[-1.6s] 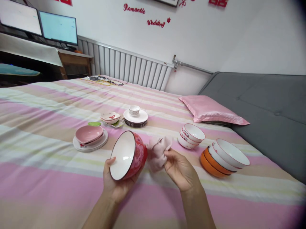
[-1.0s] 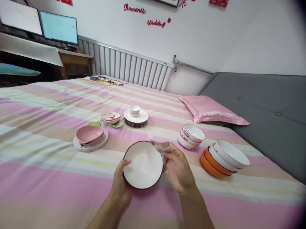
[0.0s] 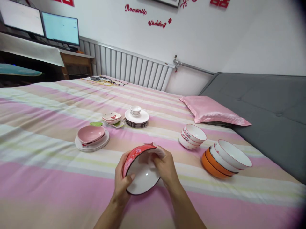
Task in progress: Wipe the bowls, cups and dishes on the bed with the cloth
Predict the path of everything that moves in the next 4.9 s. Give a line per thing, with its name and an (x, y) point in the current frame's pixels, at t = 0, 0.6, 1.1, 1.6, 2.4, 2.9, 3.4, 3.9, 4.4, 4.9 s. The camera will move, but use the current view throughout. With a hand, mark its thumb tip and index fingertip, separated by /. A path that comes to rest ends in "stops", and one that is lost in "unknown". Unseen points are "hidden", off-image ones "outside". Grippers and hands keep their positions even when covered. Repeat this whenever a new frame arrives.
red floral bowl: (141, 169) (134, 165) (140, 165) (138, 173) (147, 167) (146, 165) (137, 171) (144, 172) (145, 164) (145, 165)
pale pink cloth: (152, 156) (145, 162) (151, 159) (150, 165) (158, 146) (154, 154) (148, 164) (159, 162) (161, 158) (162, 156)
left hand: (136, 172)/(133, 152) (125, 168)/(116, 153) (147, 183)/(136, 146) (142, 183)/(143, 151) (138, 184)/(141, 155) (140, 181)/(137, 151) (140, 180)/(140, 151) (140, 184)/(142, 155) (134, 181)/(134, 154) (146, 181)/(136, 148)
right hand: (154, 156)/(146, 149) (135, 160)/(135, 153) (153, 156)/(148, 147) (152, 158)/(144, 154) (154, 152)/(152, 146) unknown

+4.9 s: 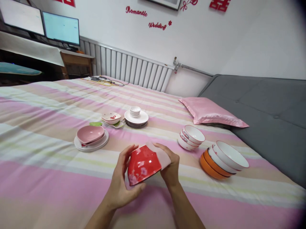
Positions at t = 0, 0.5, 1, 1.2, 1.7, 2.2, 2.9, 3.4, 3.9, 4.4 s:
red floral bowl: (144, 165) (137, 174) (142, 169) (141, 166) (143, 162) (138, 173) (142, 166) (141, 164) (138, 175) (141, 169)
pale pink cloth: (162, 156) (149, 168) (161, 156) (161, 152) (164, 152) (151, 167) (162, 153) (156, 157) (152, 166) (160, 154)
left hand: (145, 181)/(136, 148) (137, 185)/(140, 157) (135, 182)/(137, 155) (134, 177)/(133, 154) (146, 181)/(132, 147) (136, 184)/(141, 158) (131, 184)/(133, 155) (144, 180)/(135, 147) (136, 185)/(139, 160) (131, 185)/(133, 157)
right hand: (154, 154)/(152, 145) (153, 158)/(144, 153) (154, 156)/(151, 147) (150, 154)/(147, 148) (153, 153)/(149, 145) (154, 158)/(146, 151) (149, 154)/(146, 148) (155, 155)/(149, 146) (156, 158)/(146, 151) (150, 157)/(147, 147)

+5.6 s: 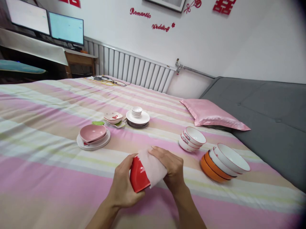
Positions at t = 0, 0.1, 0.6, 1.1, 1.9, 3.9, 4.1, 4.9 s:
red floral bowl: (140, 174) (142, 174) (144, 167) (145, 164) (143, 169) hidden hidden (147, 165)
pale pink cloth: (154, 167) (157, 165) (163, 153) (165, 155) (161, 159) (140, 165) (138, 159) (174, 175)
left hand: (139, 184)/(142, 160) (139, 185)/(142, 160) (135, 184)/(136, 157) (145, 182)/(135, 148) (137, 183)/(138, 160) unknown
right hand: (158, 157)/(149, 151) (159, 157)/(151, 151) (151, 155)/(147, 147) (157, 155)/(151, 146) (158, 157)/(152, 149) (136, 165)/(132, 159) (142, 162)/(136, 155) (148, 155)/(148, 153)

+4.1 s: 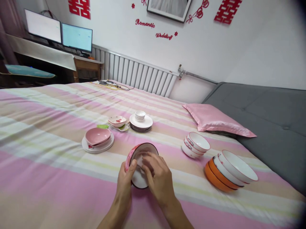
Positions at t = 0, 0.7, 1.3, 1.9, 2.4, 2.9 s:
red floral bowl: hidden (151, 170) (148, 168) (152, 164) (143, 161) (143, 161)
pale pink cloth: (142, 163) (179, 181) (155, 167) (152, 181) (144, 176) (143, 175)
right hand: (146, 166)/(141, 159) (152, 159)/(153, 157) (153, 161)/(156, 158) (151, 182)/(145, 185) (146, 175)/(136, 170) (144, 176)/(134, 172)

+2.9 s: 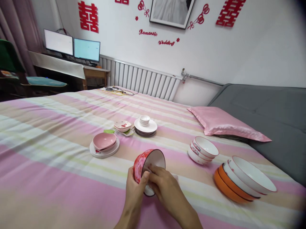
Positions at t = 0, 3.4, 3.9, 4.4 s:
red floral bowl: (149, 167) (150, 169) (164, 174) (159, 169)
pale pink cloth: (149, 181) (162, 168) (163, 200) (157, 198)
left hand: (147, 170)/(142, 166) (136, 173)/(145, 161) (150, 183)/(154, 166) (151, 185)/(150, 167)
right hand: (150, 182)/(141, 177) (164, 168)/(159, 157) (155, 174)/(154, 166) (158, 193)/(150, 203)

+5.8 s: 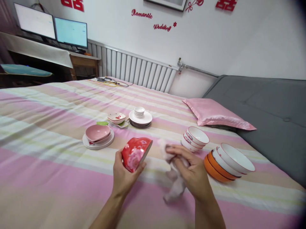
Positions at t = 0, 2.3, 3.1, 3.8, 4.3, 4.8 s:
red floral bowl: (136, 154) (133, 156) (139, 158) (139, 156) (134, 153) (146, 163)
pale pink cloth: (173, 172) (151, 191) (141, 198) (152, 155) (146, 182) (153, 145)
left hand: (144, 162)/(130, 149) (121, 160)/(124, 151) unknown
right hand: (175, 156)/(167, 152) (156, 160)/(146, 146) (137, 163)/(137, 155) (151, 157)/(156, 143) (158, 150)/(147, 143) (161, 149)/(151, 142)

